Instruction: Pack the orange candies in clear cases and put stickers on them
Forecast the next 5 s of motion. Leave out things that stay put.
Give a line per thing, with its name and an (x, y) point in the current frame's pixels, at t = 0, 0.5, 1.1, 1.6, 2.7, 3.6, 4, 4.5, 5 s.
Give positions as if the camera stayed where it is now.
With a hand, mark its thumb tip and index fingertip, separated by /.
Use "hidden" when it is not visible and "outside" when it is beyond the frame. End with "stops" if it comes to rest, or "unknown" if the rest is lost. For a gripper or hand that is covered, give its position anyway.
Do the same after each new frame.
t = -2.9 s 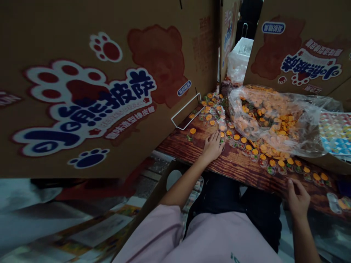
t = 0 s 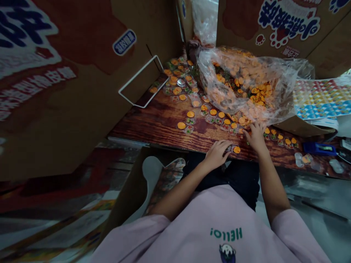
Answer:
clear case with orange candy: (234, 149) (235, 150) (234, 150) (230, 150) (234, 154) (171, 107) hidden hidden hidden
clear case with orange candy: (184, 126) (184, 126) (184, 126) (184, 126) (184, 126) (184, 126) (184, 129) (228, 146) (226, 145)
clear plastic lid: (258, 139) (255, 153) (239, 151) (231, 149) (234, 153) hidden hidden hidden hidden
left hand: (230, 152)/(235, 143) (242, 153)/(232, 138) (233, 158)/(232, 140) (227, 153)/(230, 150) (233, 159)/(237, 150) (177, 104)/(176, 104) (192, 134)/(183, 123) (227, 152)/(225, 141) (226, 151)/(228, 137)
right hand: (244, 129)/(246, 129) (257, 150)/(256, 149) (245, 148)/(242, 147) (235, 156)/(232, 150) (262, 168)/(260, 164) (250, 100)/(251, 97) unknown

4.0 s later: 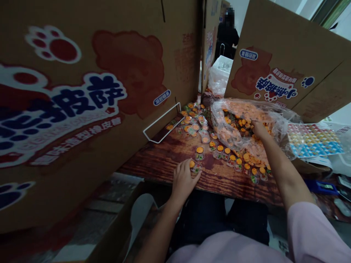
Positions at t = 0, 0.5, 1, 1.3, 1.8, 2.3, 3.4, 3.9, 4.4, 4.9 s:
clear case with orange candy: (194, 166) (234, 184) (233, 183) (232, 184) (233, 181) (233, 182) (230, 185) (222, 183) (186, 138) (191, 132)
clear plastic lid: hidden (243, 177) (236, 179) (233, 183) (233, 181) (234, 182) (232, 185) (224, 183) hidden hidden
left hand: (199, 170)/(193, 159) (233, 190)/(231, 177) (233, 189)/(235, 173) (233, 189)/(234, 181) (230, 186)/(231, 175) (228, 188)/(231, 176) (233, 198)/(234, 185) (221, 181)/(221, 179) (193, 139)/(190, 135) (203, 161)/(200, 154)

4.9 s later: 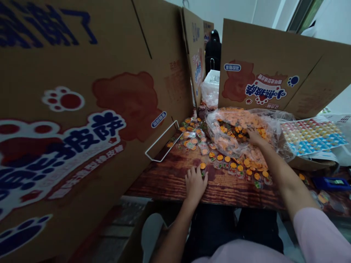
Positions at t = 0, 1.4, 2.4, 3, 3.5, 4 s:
clear case with orange candy: (203, 169) (220, 191) (222, 199) (203, 173) (190, 155) (190, 155)
clear case with orange candy: (212, 156) (212, 156) (212, 156) (212, 156) (212, 163) (211, 166)
clear case with orange candy: (219, 161) (219, 161) (219, 161) (219, 161) (219, 168) (221, 182)
left hand: (205, 172)/(201, 165) (222, 195)/(220, 180) (224, 202)/(223, 193) (197, 152)/(193, 149) (217, 174)/(214, 162) (214, 174)/(213, 165)
right hand: (247, 136)/(246, 131) (225, 198)/(222, 189) (229, 200)/(223, 194) (244, 137)/(243, 137) (246, 138)/(244, 137) (245, 179)/(243, 178)

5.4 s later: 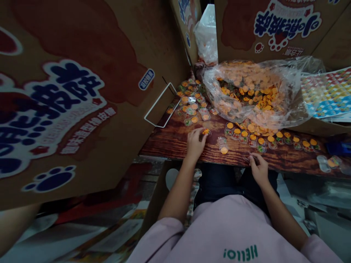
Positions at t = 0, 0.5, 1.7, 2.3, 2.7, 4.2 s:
clear case with orange candy: (205, 133) (207, 136) (250, 157) (252, 159) hidden (194, 130)
clear case with orange candy: (223, 146) (223, 146) (223, 146) (223, 146) (223, 146) (229, 154)
left hand: (206, 135)/(205, 130) (208, 140)/(205, 134) (248, 162)/(248, 151) (250, 174)/(255, 160) (252, 164)/(257, 157) (230, 157)/(228, 153)
right hand: (250, 157)/(249, 155) (252, 157)/(251, 156) (255, 167)/(251, 157) (251, 172)/(251, 159) (256, 168)/(253, 159) (232, 150)/(231, 146)

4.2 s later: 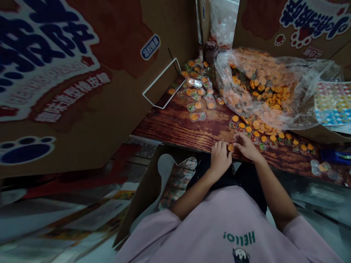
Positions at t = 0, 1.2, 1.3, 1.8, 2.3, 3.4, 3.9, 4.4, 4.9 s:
clear case with orange candy: (230, 148) (221, 142) (220, 143) (221, 145) (227, 149) (234, 152) (214, 141) (200, 122) (199, 122)
clear case with orange candy: (234, 122) (234, 122) (234, 122) (234, 122) (234, 122) (234, 122) (234, 122) (234, 122) (229, 130)
left hand: (231, 150)/(230, 147) (218, 146)/(220, 142) (217, 146)/(219, 140) (217, 147)/(220, 140) (223, 150)/(226, 143) (234, 165)/(234, 151) (217, 145)/(214, 137) (195, 131)/(198, 127) (229, 134)/(229, 131)
right hand: (234, 144)/(234, 140) (227, 150)/(221, 145) (232, 146)/(227, 139) (256, 100)/(254, 94) (275, 98)/(271, 95) (234, 164)/(235, 151) (244, 133)/(238, 132) unknown

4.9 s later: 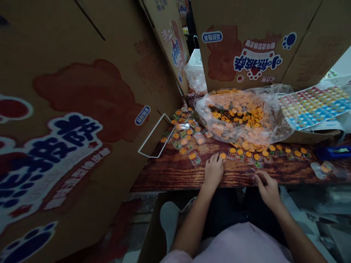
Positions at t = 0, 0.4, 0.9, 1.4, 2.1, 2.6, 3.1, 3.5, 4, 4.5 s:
clear case with orange candy: (222, 156) (239, 177) (235, 175) (236, 175) (240, 175) (209, 168) (203, 164) stops
clear case with orange candy: (232, 153) (232, 153) (232, 153) (232, 153) (232, 153) (232, 153) (232, 153) (232, 153) (231, 155) (239, 175)
clear plastic lid: (253, 172) (239, 170) (235, 174) (236, 174) (240, 174) (209, 168) (203, 163) stops
clear plastic lid: hidden hidden hidden hidden hidden hidden hidden (248, 124) (267, 176) (239, 170)
left hand: (223, 161)/(223, 157) (234, 180)/(237, 170) (233, 179)/(235, 173) (236, 179)/(237, 173) (246, 191)/(243, 174) (209, 169)/(211, 165) (206, 166)/(206, 163) (207, 169)/(207, 164) (235, 159)/(232, 155) (238, 179)/(237, 164)
right hand: (255, 177)/(254, 175) (246, 176)/(239, 170) (241, 182)/(233, 175) (243, 179)/(237, 173) (248, 190)/(241, 176) (237, 123)/(236, 124) (238, 128)/(237, 122) (248, 121)/(249, 124) (273, 179)/(268, 174) (245, 175)/(238, 169)

